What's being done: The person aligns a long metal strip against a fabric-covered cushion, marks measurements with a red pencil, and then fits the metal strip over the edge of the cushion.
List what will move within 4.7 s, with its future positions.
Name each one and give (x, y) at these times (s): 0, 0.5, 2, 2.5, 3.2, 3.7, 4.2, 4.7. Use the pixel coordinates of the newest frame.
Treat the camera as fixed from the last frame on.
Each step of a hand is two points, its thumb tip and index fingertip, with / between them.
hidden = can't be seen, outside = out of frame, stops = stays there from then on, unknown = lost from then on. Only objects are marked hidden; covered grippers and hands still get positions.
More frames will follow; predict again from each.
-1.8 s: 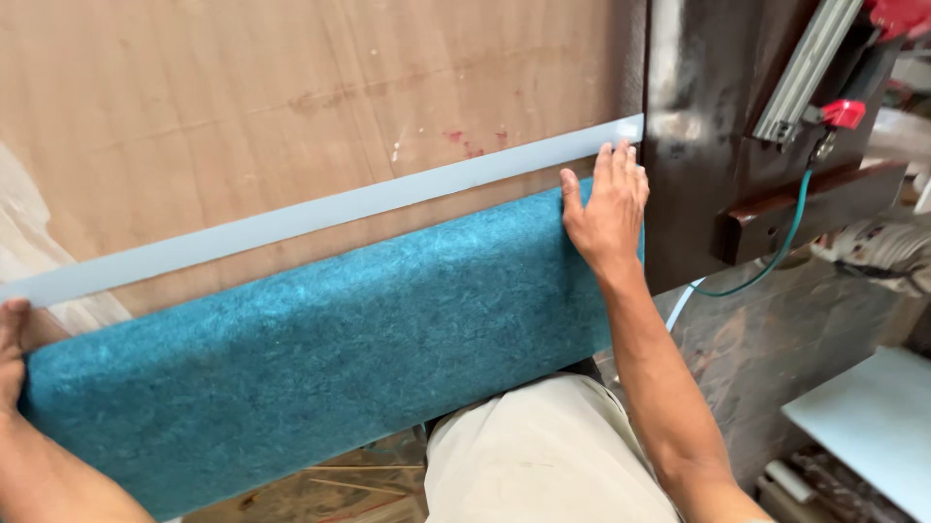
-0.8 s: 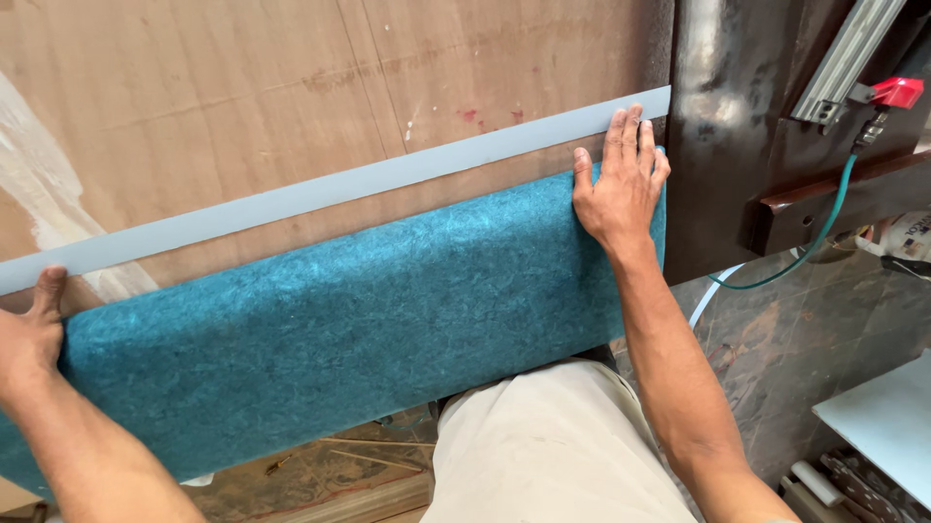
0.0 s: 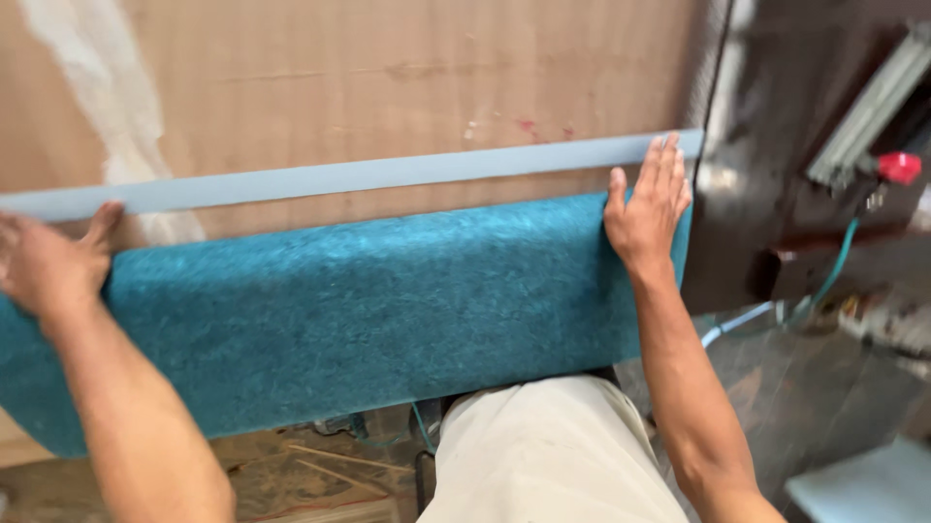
long pale blue metal strip: (349, 176) (300, 188) (273, 189) (321, 172) (260, 194) (175, 213) (170, 212) (181, 210)
red pencil: hidden hidden outside outside (247, 3) outside outside outside
left hand: (122, 215)/(5, 219) (142, 193)/outside (143, 195)/(4, 209) (131, 199)/outside (139, 199)/outside (110, 207)/outside (113, 204)/outside (124, 203)/outside
right hand: (613, 175)/(655, 137) (290, 249)/(258, 214) (273, 246)/(243, 212) outside outside outside outside outside

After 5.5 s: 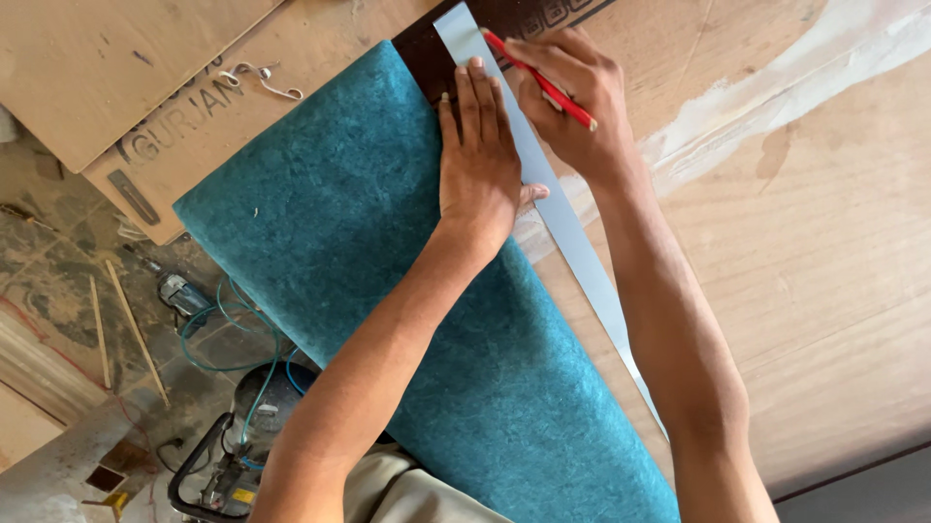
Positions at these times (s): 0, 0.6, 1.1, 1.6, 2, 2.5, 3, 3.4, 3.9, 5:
long pale blue metal strip: (585, 264) (589, 271) (586, 269) (587, 272) (592, 273) (586, 270) (587, 259) (588, 277) (604, 299) (592, 273)
red pencil: (538, 80) (556, 85) (551, 80) (562, 91) (585, 155) (618, 239) (612, 297) (616, 305) (649, 265) (670, 332)
left hand: (546, 190)/(493, 76) (546, 188)/(492, 73) (544, 189)/(492, 77) (546, 189)/(492, 78) (545, 183)/(496, 82) (543, 179)/(494, 95) unknown
right hand: (525, 69)/(514, 42) (546, 77)/(526, 47) (542, 71)/(523, 42) (546, 77)/(528, 62) (568, 145)/(556, 130) (601, 232)/(593, 206) (597, 303)/(597, 288) (603, 310)/(600, 282) (625, 243)/(621, 227) (642, 309)/(635, 299)

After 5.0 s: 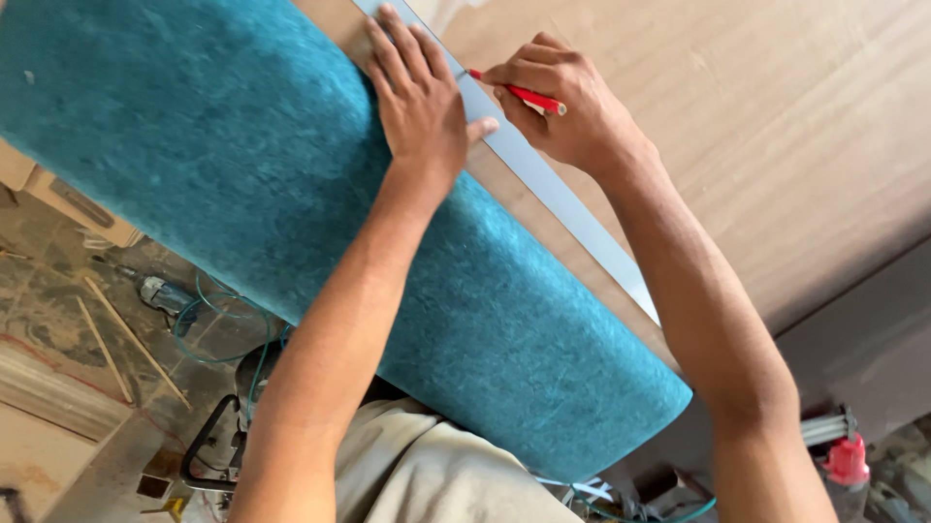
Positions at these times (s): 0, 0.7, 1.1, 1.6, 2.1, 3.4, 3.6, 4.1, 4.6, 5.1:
long pale blue metal strip: (473, 99) (474, 101) (474, 103) (482, 116) (489, 123) (533, 163) (533, 161) (543, 166) (530, 168) (537, 174)
red pencil: (516, 92) (575, 192) (575, 194) (577, 198) (587, 182) (650, 256) (660, 273) (687, 212) (703, 213) (672, 274)
left hand: (491, 120)/(410, 19) (485, 112)/(416, 32) (498, 129)/(436, 49) (548, 196)/(526, 152) (577, 218)/(525, 155) (579, 214)/(522, 153) (577, 211)/(521, 153) (572, 207)/(519, 156) (620, 281)/(588, 231) (625, 284)/(592, 232)
right hand: (499, 92)/(483, 77) (567, 213)/(554, 192) (574, 212)/(560, 201) (569, 223)/(557, 193) (581, 182)/(566, 162) (641, 260)/(627, 244) (652, 275)/(641, 259) (616, 255)/(683, 198) (624, 260)/(697, 207) (657, 277)/(655, 259)

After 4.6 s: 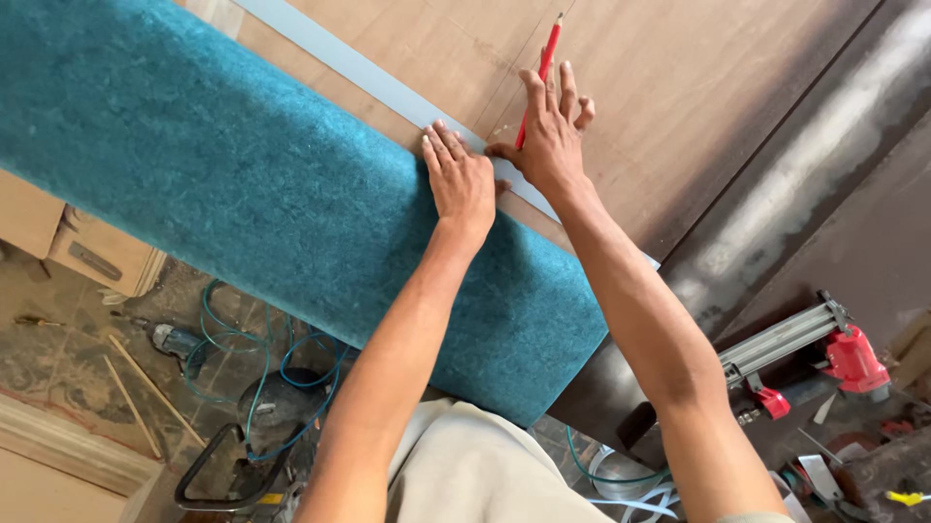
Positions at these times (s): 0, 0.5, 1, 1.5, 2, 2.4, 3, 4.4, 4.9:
long pale blue metal strip: (364, 74) (377, 82) (389, 92) (403, 103) (405, 103) (409, 108) (409, 106) (429, 119) (429, 115)
red pencil: (540, 81) (499, 129) (499, 131) (545, 167) (525, 136) (525, 135) (582, 184) hidden (676, 242)
left hand: (504, 183)/(455, 136) (509, 185)/(454, 134) (510, 185)/(455, 135) (509, 183)/(456, 133) (512, 181)/(454, 133) (511, 183)/(455, 135) (511, 181)/(453, 132) (616, 289)/(617, 247) (618, 288)/(620, 249)
right hand: (492, 154)/(527, 74) (485, 134)/(478, 117) (485, 135)/(477, 122) (535, 171)/(521, 158) (510, 139)/(502, 128) (513, 138)/(507, 129) (575, 189)/(562, 172) unknown

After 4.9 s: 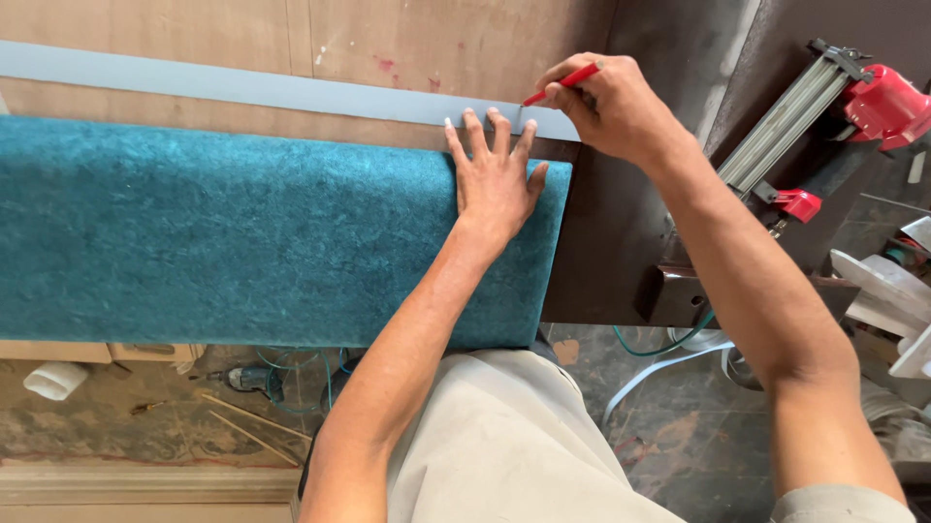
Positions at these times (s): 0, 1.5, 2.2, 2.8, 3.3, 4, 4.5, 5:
long pale blue metal strip: (218, 84) (223, 86) (236, 88) (241, 86) (244, 85) (243, 87) (232, 83) (220, 85)
red pencil: (561, 84) (592, 85) (561, 74) (484, 56) (390, 45) (530, 82) (587, 71) (568, 98)
right hand: (545, 90)/(544, 83) (580, 97)/(575, 95) (551, 81)/(549, 81) (480, 76)/(500, 77) (386, 64)/(412, 66) (520, 98)/(512, 89) (570, 96)/(559, 68) (556, 144)/(553, 109)

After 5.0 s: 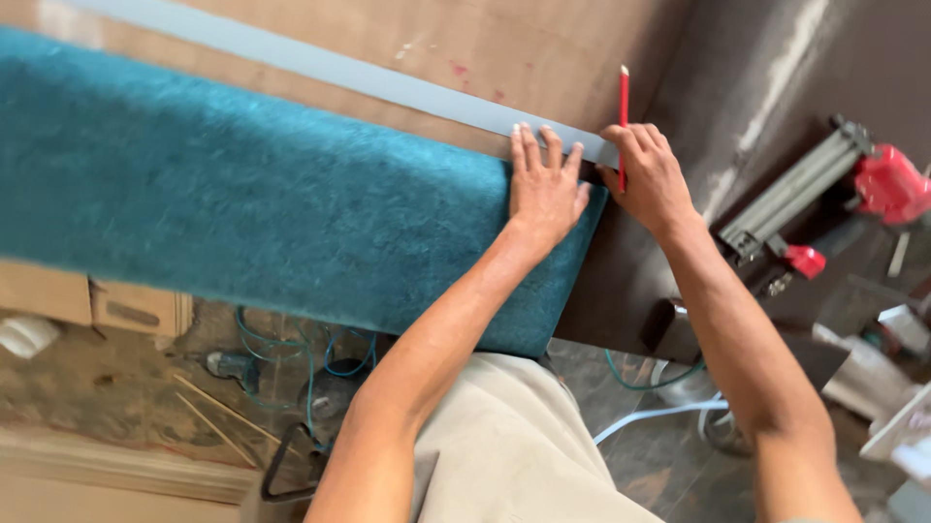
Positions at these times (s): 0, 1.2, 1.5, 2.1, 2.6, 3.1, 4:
long pale blue metal strip: (313, 62) outside outside outside outside outside outside
red pencil: (623, 128) outside outside outside outside outside outside
left hand: (586, 187)/(575, 141) outside outside outside outside outside outside
right hand: (603, 167)/(609, 134) outside outside outside outside outside outside

